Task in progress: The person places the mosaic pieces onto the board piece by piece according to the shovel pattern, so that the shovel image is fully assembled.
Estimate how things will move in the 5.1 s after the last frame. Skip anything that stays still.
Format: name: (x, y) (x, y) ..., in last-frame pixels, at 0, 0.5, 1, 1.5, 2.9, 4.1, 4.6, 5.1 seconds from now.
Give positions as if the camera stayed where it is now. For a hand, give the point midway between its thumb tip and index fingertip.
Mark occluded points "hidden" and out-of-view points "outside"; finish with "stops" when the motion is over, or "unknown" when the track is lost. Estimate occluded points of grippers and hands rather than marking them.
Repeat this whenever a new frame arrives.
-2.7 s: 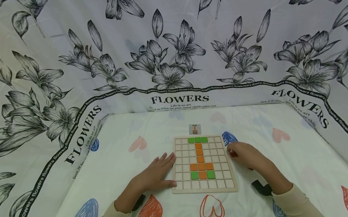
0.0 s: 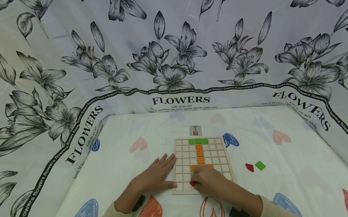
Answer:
green square mosaic piece: (260, 166) (260, 166) (260, 166) (260, 166) (260, 166) (260, 166) (257, 171) (252, 172)
right hand: (190, 188) (188, 191) (188, 188) (188, 187) (187, 195) (220, 177) (250, 175) (245, 175)

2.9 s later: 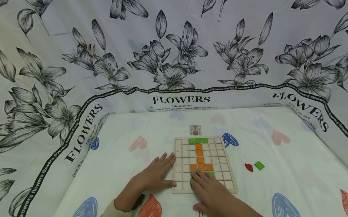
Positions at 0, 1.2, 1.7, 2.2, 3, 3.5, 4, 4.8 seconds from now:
green square mosaic piece: (259, 166) (259, 166) (256, 171) (251, 172) (223, 174) (203, 174) (202, 179) (202, 186)
right hand: (186, 195) (220, 177) (249, 175) (244, 175) (215, 176) (198, 176) (198, 185) (198, 189)

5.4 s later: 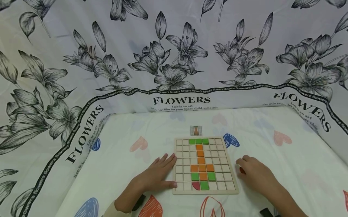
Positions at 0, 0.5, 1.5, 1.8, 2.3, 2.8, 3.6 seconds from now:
red quarter-circle mosaic piece: (243, 171) (241, 175) (228, 176) (214, 182) hidden hidden hidden
right hand: (233, 173) (234, 177) (219, 181) (207, 188) (205, 192) (204, 189) unknown

